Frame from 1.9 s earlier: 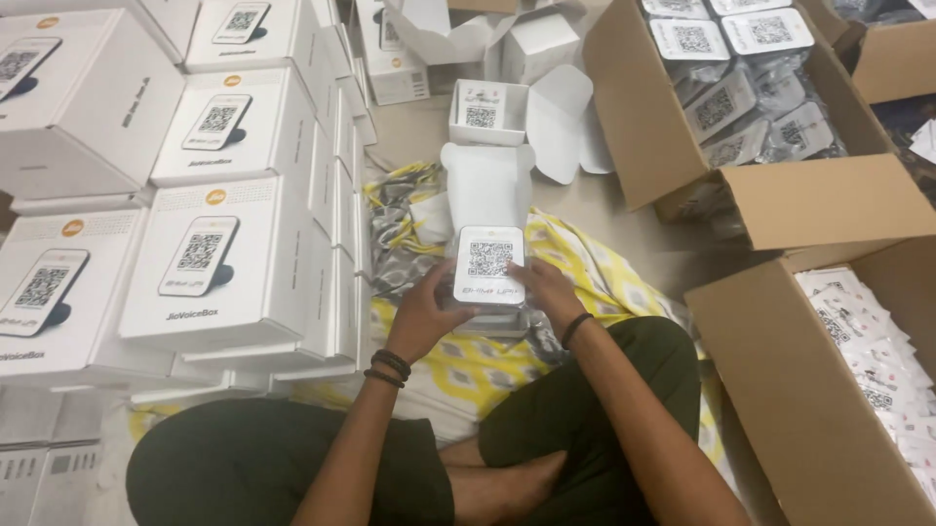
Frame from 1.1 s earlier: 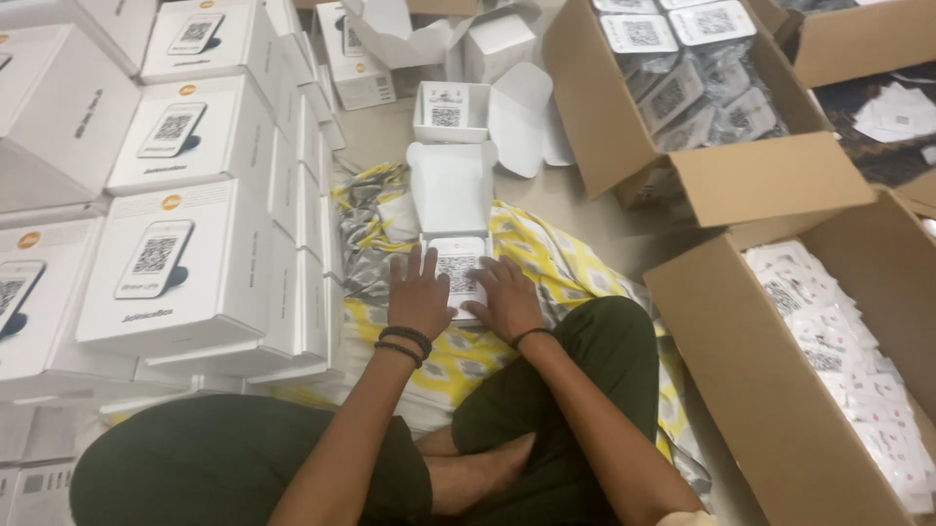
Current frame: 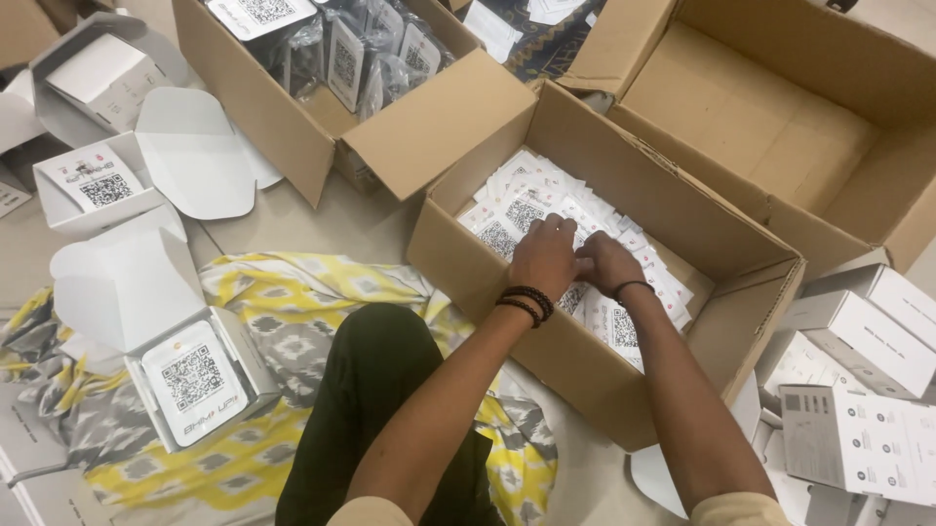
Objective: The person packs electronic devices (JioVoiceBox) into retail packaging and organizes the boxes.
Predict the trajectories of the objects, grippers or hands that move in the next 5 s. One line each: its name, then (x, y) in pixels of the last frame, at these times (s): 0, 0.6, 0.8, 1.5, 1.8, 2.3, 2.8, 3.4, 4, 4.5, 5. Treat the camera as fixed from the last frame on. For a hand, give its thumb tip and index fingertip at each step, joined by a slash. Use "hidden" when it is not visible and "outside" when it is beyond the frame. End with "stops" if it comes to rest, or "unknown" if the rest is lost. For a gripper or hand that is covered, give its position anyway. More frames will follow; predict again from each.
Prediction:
white printed QR-code card: (576, 251) (419, 209) (264, 274) (191, 365) (191, 360) (203, 363) (197, 367) (197, 367) hidden hidden hidden
white JioVoiceBox retail box: (197, 380) (197, 380) (197, 380) (197, 380) (197, 380) (197, 380) (203, 364) (144, 390) (170, 411) (188, 416) (119, 414)
left hand: (573, 258)/(567, 237) (400, 224)/(402, 216) (255, 289)/(249, 281) (193, 376)/(145, 349) (220, 365)/(167, 336) (229, 365)/(174, 332) (90, 305)/(119, 287) (64, 387)/(103, 341) (146, 394)/(157, 363) (163, 408)/(171, 386) (90, 397)/(111, 390)
right hand: (573, 271)/(581, 258) (457, 170)/(457, 142) (306, 253)/(303, 198) (226, 347)/(218, 312) (231, 353)/(206, 312) (232, 358)/(209, 317) (205, 231)/(216, 238) (221, 290)/(201, 280) (232, 345)/(223, 328) (235, 349)/(242, 318) (206, 326)/(215, 311)

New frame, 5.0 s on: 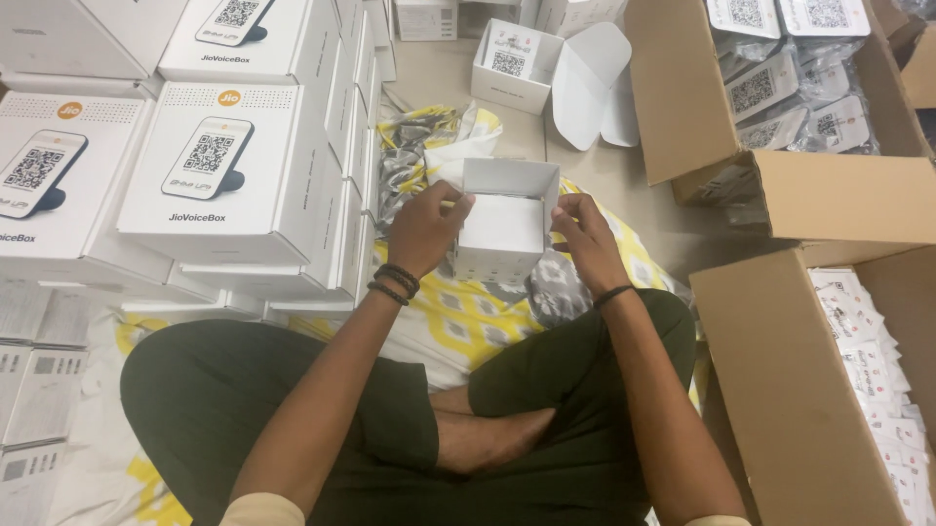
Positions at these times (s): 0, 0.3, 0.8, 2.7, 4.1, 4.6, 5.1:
white JioVoiceBox retail box: (505, 224) (505, 229) (492, 227) outside hidden hidden hidden
white JioVoiceBox retail box: hidden hidden hidden hidden (421, 116) (515, 225) (489, 241)
left hand: (469, 198)/(461, 204) (464, 219)/(456, 194) (466, 231)/(458, 199) outside (264, 88)/(285, 36) (457, 217)/(459, 217) (445, 269)/(441, 282)
right hand: (557, 213)/(556, 208) (561, 230)/(556, 189) (528, 244)/(538, 202) outside (542, 173)/(535, 63) (569, 210)/(548, 195) (455, 305)/(454, 236)

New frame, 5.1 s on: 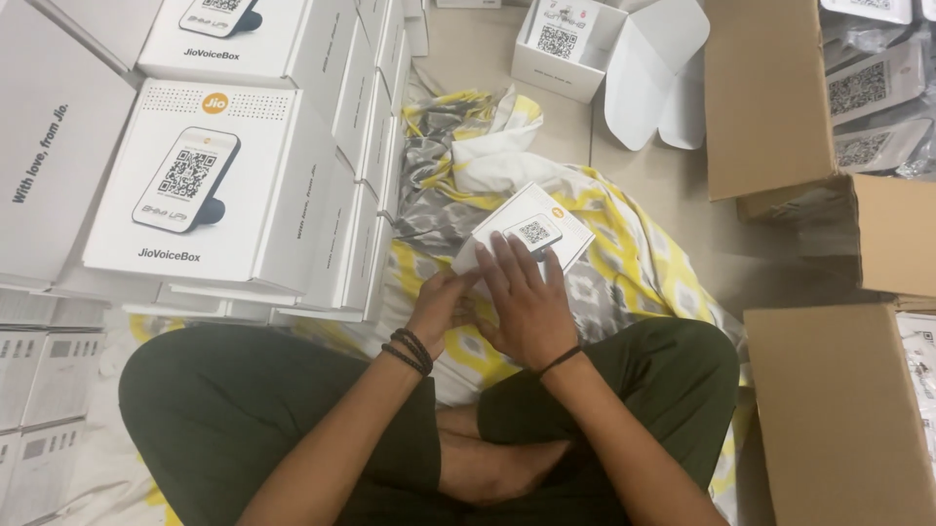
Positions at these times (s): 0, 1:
left hand: (472, 274)/(467, 285) (492, 300)/(493, 264)
right hand: (479, 320)/(483, 246) (541, 239)/(545, 235)

